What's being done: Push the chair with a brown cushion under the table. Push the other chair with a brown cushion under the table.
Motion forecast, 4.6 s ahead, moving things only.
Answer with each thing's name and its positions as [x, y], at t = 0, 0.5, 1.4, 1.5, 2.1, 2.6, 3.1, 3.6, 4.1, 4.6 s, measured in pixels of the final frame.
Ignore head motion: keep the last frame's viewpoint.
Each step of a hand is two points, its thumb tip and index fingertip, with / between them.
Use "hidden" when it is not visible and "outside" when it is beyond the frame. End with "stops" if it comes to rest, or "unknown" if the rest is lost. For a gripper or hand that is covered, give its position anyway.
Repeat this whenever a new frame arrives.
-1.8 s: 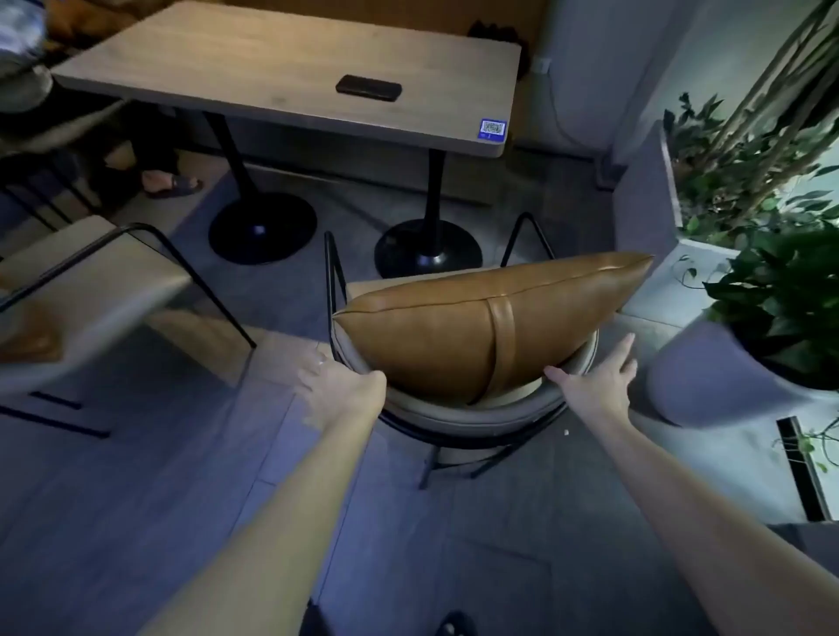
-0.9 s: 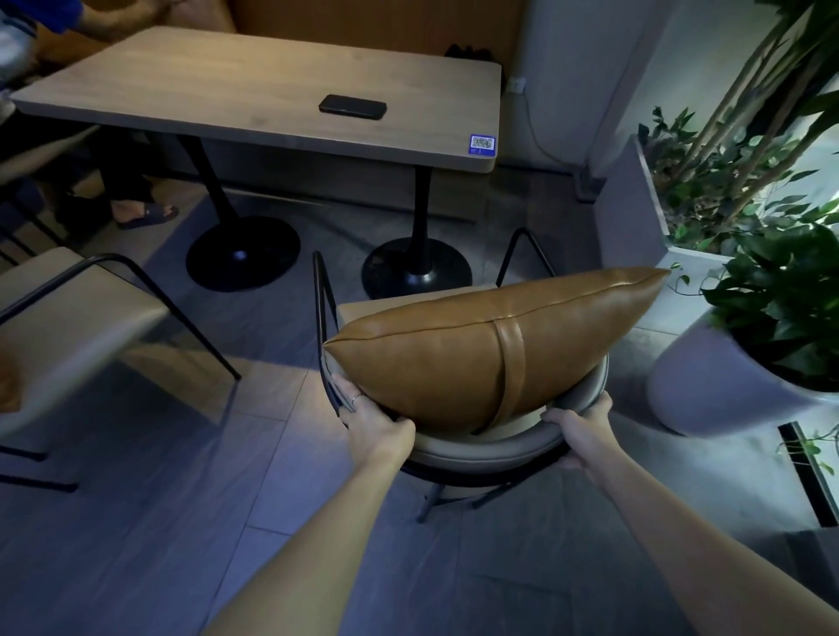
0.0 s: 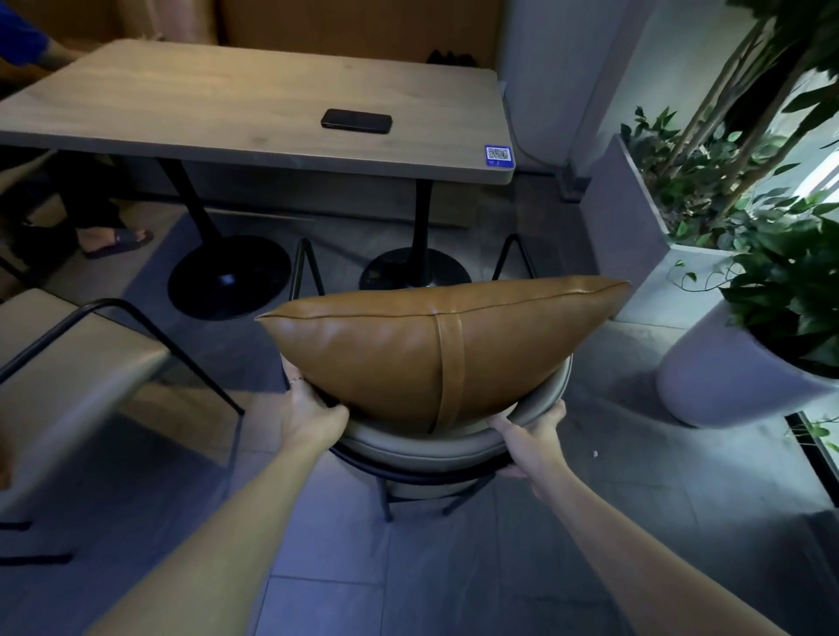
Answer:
grey armchair with brown cushion: [427, 393] [408, 364] [410, 304] [407, 303] [405, 302] [400, 301] [392, 301] [402, 302] [410, 301] [410, 301]
left hand: [335, 410]/[307, 365] [318, 366]/[304, 344] [328, 294]/[293, 248] [327, 291]/[295, 249] [324, 288]/[298, 257] [345, 300]/[314, 292] [336, 302]/[309, 293] [346, 289]/[308, 279] [193, 197]/[155, 162] unknown
right hand: [488, 417]/[560, 394] [483, 366]/[532, 359] [477, 304]/[520, 292] [474, 303]/[513, 293] [470, 304]/[506, 295] [464, 297]/[507, 294] [463, 298]/[513, 294] [464, 296]/[495, 305] [347, 224]/[377, 229] outside

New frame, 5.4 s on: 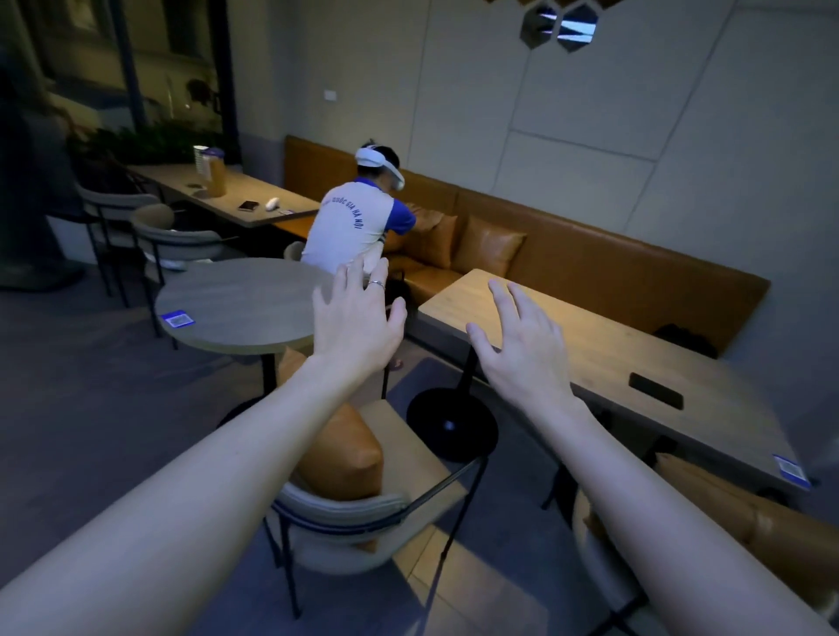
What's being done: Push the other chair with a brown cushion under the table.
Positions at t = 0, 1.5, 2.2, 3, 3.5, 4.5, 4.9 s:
grey armchair with brown cushion: [361, 485] [361, 485] [347, 485] [369, 471] [391, 453] [413, 436] [427, 424]
brown leather cushion: [334, 439] [334, 439] [345, 433] [371, 424] [393, 410] [417, 396] [432, 386]
left hand: [397, 298]/[379, 262] [277, 411]/[273, 380] [279, 421]/[296, 380] [306, 417]/[317, 384] [331, 404]/[335, 376] [359, 389]/[358, 364] [376, 379]/[374, 356]
right hand: [474, 322]/[494, 282] [339, 465]/[401, 475] [318, 496]/[367, 529] [363, 483]/[416, 503] [394, 460]/[439, 472] [425, 442]/[454, 447] [442, 429]/[475, 434]

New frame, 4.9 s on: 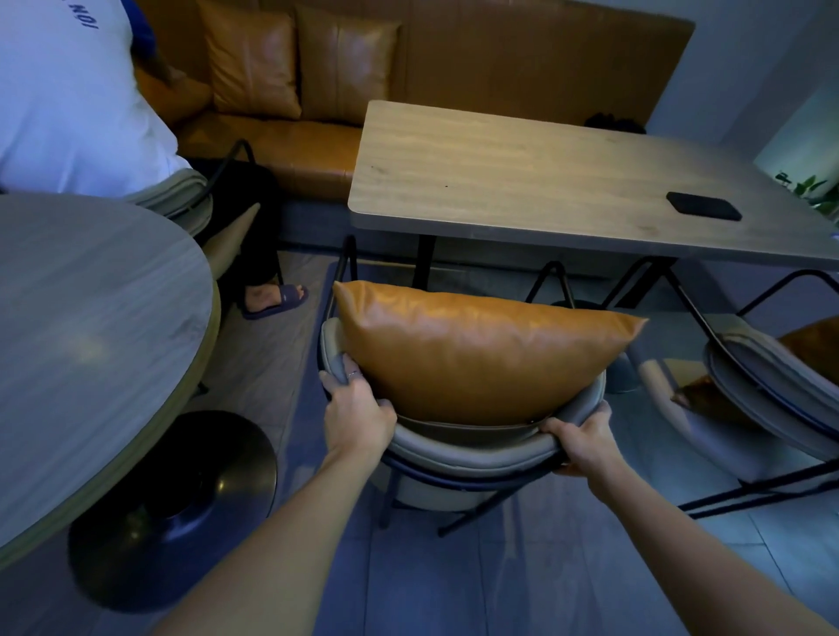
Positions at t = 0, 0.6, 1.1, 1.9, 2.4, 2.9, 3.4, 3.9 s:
grey armchair with brown cushion: [464, 399] [466, 388] [464, 394] [455, 394] [451, 396] [447, 404] stops
left hand: [376, 399]/[341, 352] [380, 389]/[348, 344] [375, 391]/[346, 348] [370, 393]/[341, 347] [372, 392]/[339, 345] [395, 380]/[342, 298] [442, 383]/[421, 295] [439, 340]/[432, 297]
right hand: [543, 424]/[587, 399] [541, 411]/[596, 386] [540, 412]/[599, 391] [535, 415]/[597, 393] [535, 411]/[601, 397] [548, 400]/[613, 327] [492, 398]/[498, 306] [502, 339]/[491, 295]

